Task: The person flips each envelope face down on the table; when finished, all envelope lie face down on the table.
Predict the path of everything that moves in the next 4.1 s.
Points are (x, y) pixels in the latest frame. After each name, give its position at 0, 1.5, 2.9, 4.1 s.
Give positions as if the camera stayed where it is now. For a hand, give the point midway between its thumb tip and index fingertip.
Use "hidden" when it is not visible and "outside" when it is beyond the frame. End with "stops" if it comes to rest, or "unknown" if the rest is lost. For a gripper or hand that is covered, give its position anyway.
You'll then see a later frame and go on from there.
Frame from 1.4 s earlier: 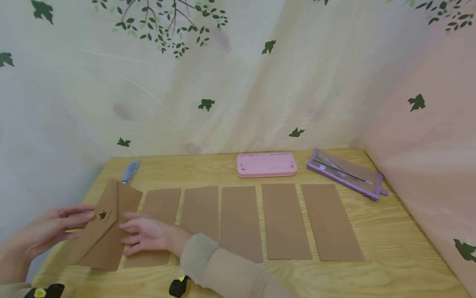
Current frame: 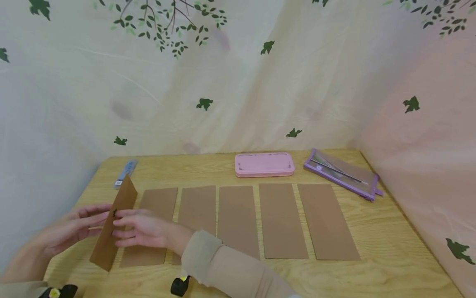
right hand: (114, 218) (131, 214) (124, 218) (131, 215)

